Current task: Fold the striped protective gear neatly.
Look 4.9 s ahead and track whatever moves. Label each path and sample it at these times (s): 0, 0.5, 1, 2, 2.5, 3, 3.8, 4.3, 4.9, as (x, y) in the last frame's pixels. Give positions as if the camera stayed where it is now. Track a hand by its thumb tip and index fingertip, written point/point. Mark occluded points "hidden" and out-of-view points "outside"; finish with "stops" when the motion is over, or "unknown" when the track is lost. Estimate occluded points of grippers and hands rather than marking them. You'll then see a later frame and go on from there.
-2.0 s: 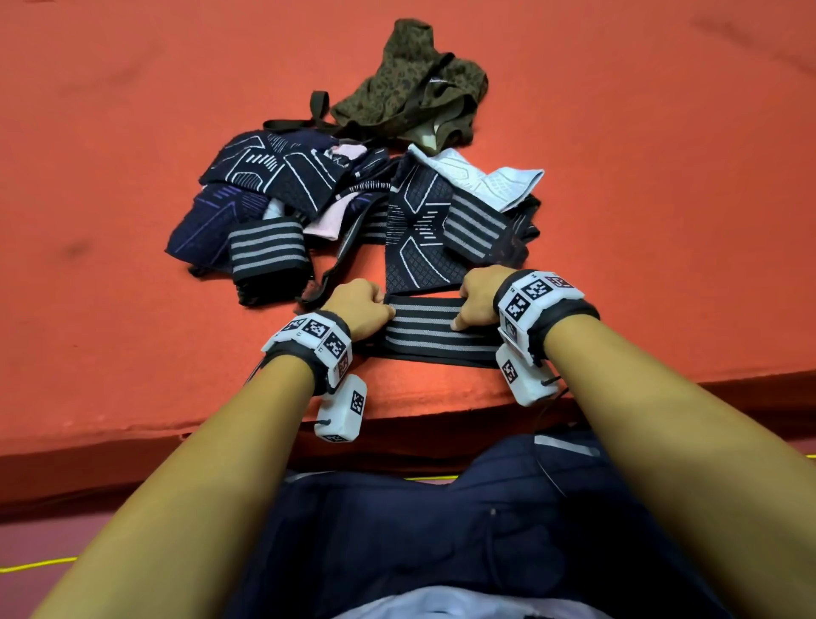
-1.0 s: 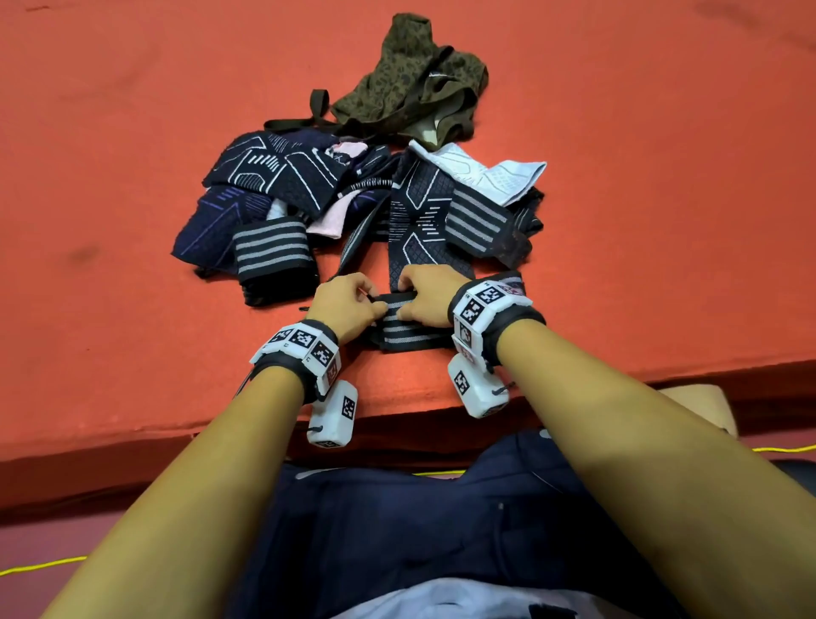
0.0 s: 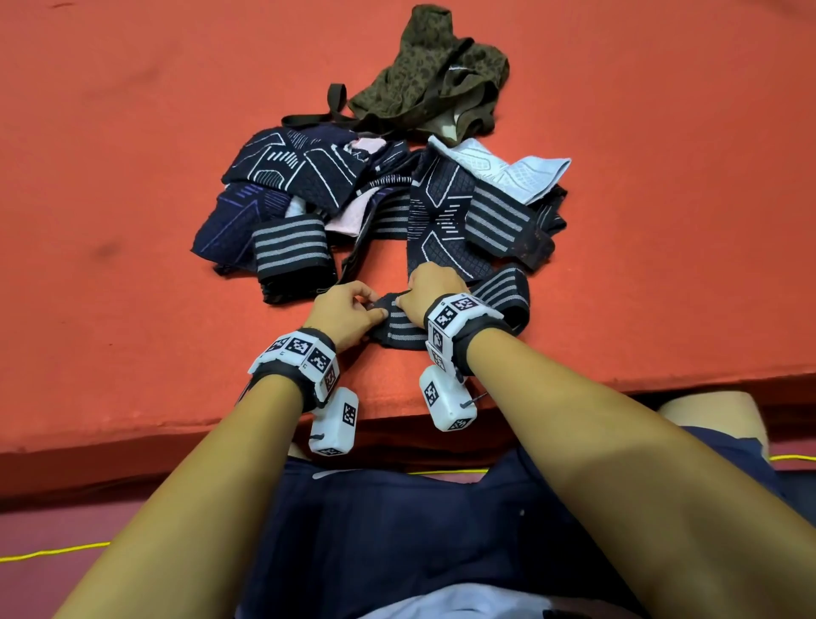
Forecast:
black wrap with gray stripes: (414, 324) (413, 331) (488, 302) (446, 325) (444, 324) (438, 324) (479, 318) (487, 317) (451, 309)
left hand: (384, 312)/(379, 305) (388, 309)/(367, 306) (412, 279)/(406, 297) (432, 307)/(399, 307) (428, 309)/(401, 311) (410, 304)/(393, 300) (456, 296)/(465, 285) (478, 312)/(469, 299) (449, 351)/(430, 290)
right hand: (398, 298)/(413, 297) (394, 320)/(395, 319) (412, 340)/(415, 321) (440, 315)/(472, 316) (457, 310)/(458, 304) (440, 318)/(450, 304) (491, 290)/(489, 306) (509, 305)/(519, 300) (475, 302)/(492, 314)

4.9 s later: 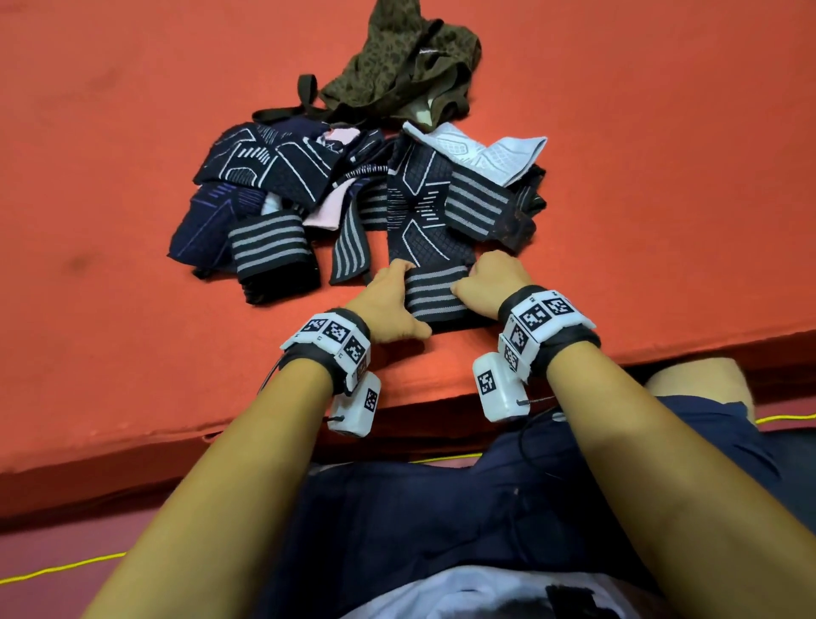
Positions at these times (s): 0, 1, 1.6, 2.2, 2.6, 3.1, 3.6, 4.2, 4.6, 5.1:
black wrap with gray stripes: (437, 296) (446, 296) (437, 280) (279, 216) (266, 232) (270, 235) (278, 224) (266, 232) stops
black wrap with gray stripes: (483, 208) (483, 208) (483, 208) (483, 208) (483, 208) (483, 208) (483, 208) (470, 209) (458, 221) (418, 246)
black knee sleeve with white line pattern: (420, 207) (420, 207) (420, 207) (420, 207) (420, 207) (420, 207) (420, 207) (420, 207) (420, 207) (415, 184)
left hand: (438, 338)/(415, 279) (441, 335)/(421, 280) (424, 279)/(402, 239) (267, 210)/(234, 204) (250, 232)/(223, 222) (252, 235)/(229, 243) (257, 221)/(252, 206) (431, 223)/(429, 207) (442, 245)/(440, 198) (402, 261)/(420, 224)
right hand: (461, 288)/(478, 298) (467, 284)/(481, 289) (451, 268)/(464, 254) (302, 207)/(320, 192) (281, 226)/(302, 217) (282, 222)/(302, 218) (316, 220)/(324, 225) (487, 189)/(485, 193) (472, 221)/(466, 226) (448, 228)/(429, 222)

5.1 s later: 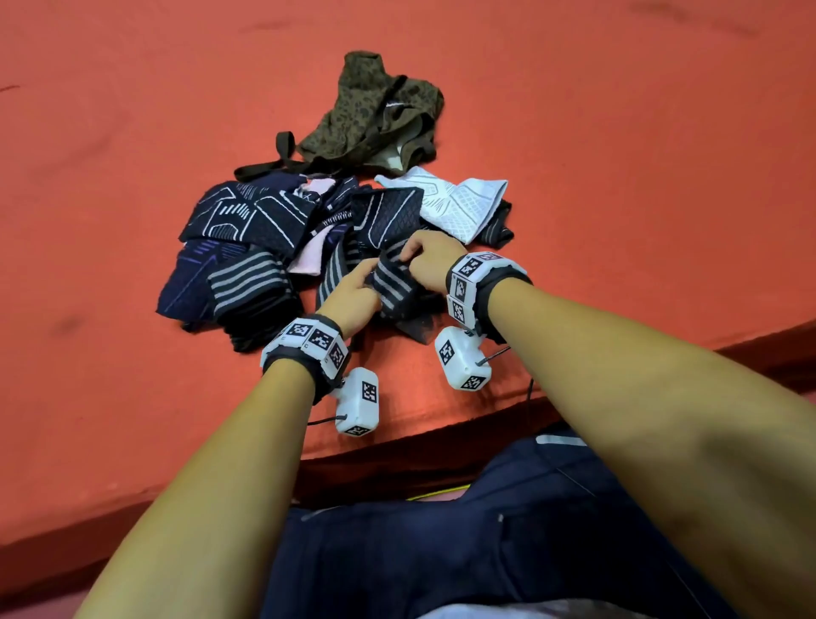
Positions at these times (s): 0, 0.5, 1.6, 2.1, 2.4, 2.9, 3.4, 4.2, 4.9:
black wrap with gray stripes: (395, 283) (393, 287) (403, 283) (384, 304) (378, 309) (389, 308) (391, 319) (423, 297) (416, 305)
black knee sleeve with white line pattern: (386, 227) (383, 227) (382, 240) (395, 274) (402, 280) (404, 269) (399, 222) (416, 229) (416, 229)
left hand: (380, 299)/(394, 263) (374, 310)/(397, 276) (393, 283)/(396, 274) (387, 317)/(377, 298) (369, 330)/(375, 301) (379, 301)/(385, 300) (378, 320)/(383, 302) (423, 354)/(416, 341) (399, 323)/(395, 328)
right hand: (421, 265)/(403, 261) (384, 242)/(415, 232) (414, 247)/(387, 223) (384, 301)/(397, 282) (385, 337)/(393, 311) (423, 322)/(393, 280) (426, 247)/(405, 202) (446, 281)/(441, 261) (459, 305)/(457, 302)

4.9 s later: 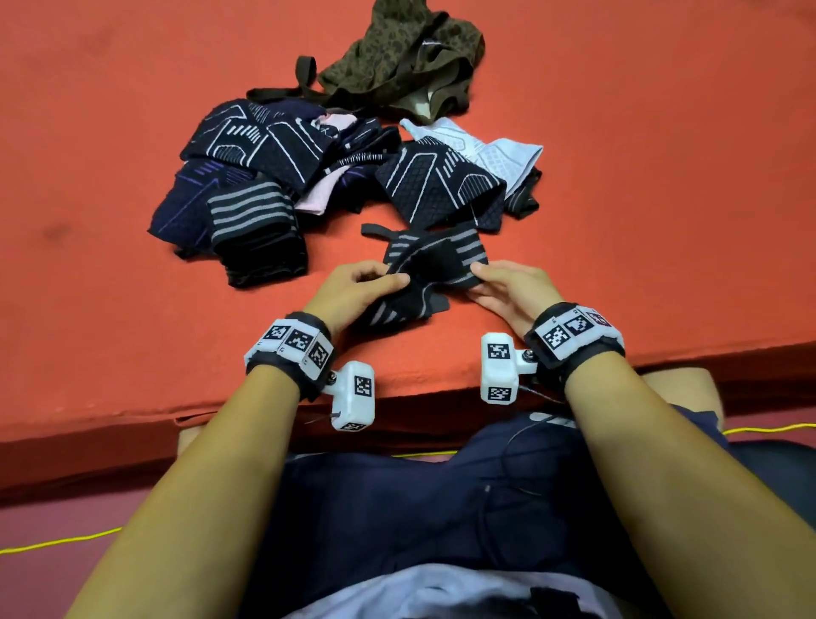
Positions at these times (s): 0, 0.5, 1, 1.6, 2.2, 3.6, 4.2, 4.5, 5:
black wrap with gray stripes: (427, 265) (433, 276) (437, 268) (433, 272) (419, 247) (432, 269) (442, 267) (452, 273) (445, 260)
left hand: (408, 281)/(402, 286) (399, 317)/(404, 284) (403, 275)/(400, 251) (416, 330)/(415, 288) (379, 254)/(378, 265) (427, 286)/(430, 257) (432, 295)/(449, 266) (435, 296)/(451, 272) (443, 276)/(443, 271)
right hand: (472, 271)/(471, 268) (473, 270)/(475, 271) (474, 262)/(470, 275) (474, 263)/(470, 278) (484, 257)/(482, 274) (481, 271)/(492, 247) (525, 255)/(528, 236) (526, 248)/(533, 237) (462, 277)/(464, 233)

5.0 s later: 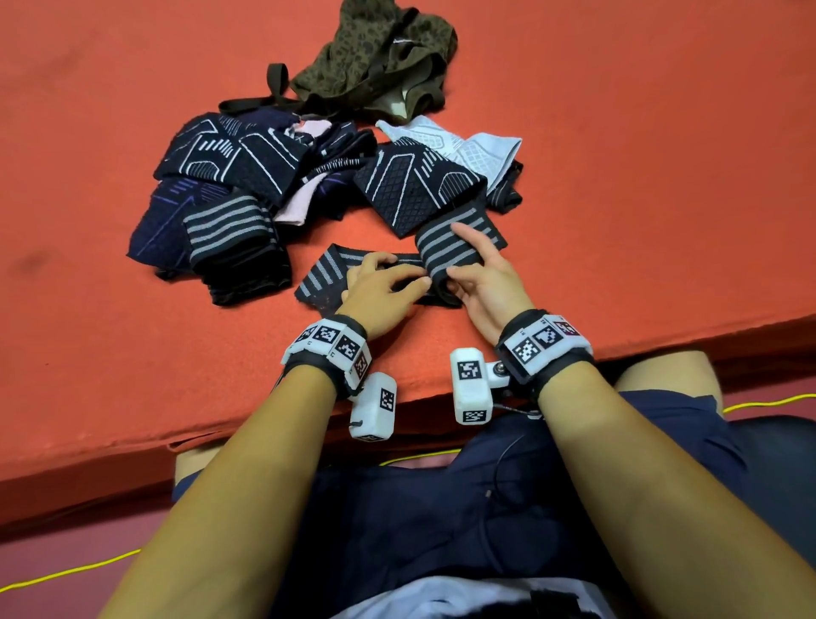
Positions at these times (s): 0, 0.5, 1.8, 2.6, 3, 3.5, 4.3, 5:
black wrap with gray stripes: (431, 262) (425, 265) (404, 282) (396, 273) (394, 255) (416, 272) (434, 259) (432, 262)
left hand: (429, 278)/(430, 273) (425, 269)/(412, 243) (368, 277)/(361, 256) (336, 286)/(321, 276) (342, 276)/(313, 255) (334, 286)/(350, 290) (411, 298)/(416, 285) (425, 292)/(425, 292)
right hand: (449, 278)/(448, 233) (416, 295)/(461, 246) (423, 291)/(442, 258) (468, 282)/(462, 268) (484, 260)/(462, 250) (480, 247)/(473, 235) (483, 265)/(470, 250) (446, 278)/(444, 250)

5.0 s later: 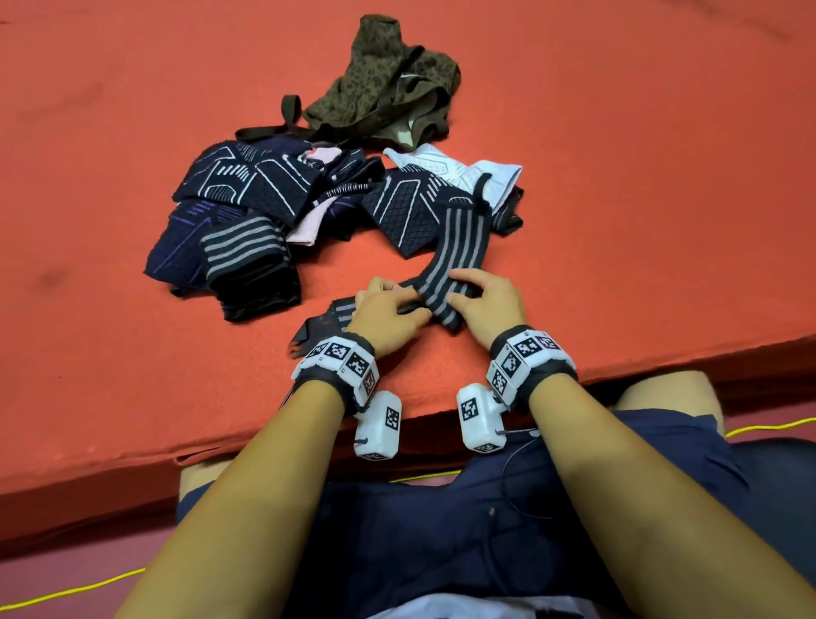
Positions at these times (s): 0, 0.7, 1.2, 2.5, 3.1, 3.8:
black wrap with gray stripes: (436, 281) (424, 287) (420, 290) (418, 301) (432, 292) (405, 303)
left hand: (429, 310)/(428, 310) (405, 294)/(412, 275) (401, 301)/(401, 289) (423, 279)/(404, 273) (369, 292)/(373, 287) (347, 317)/(359, 307)
right hand: (450, 296)/(448, 270) (434, 294)/(459, 240) (453, 292)/(451, 253) (436, 302)/(447, 256) (492, 282)/(482, 259) (467, 278)/(443, 252)

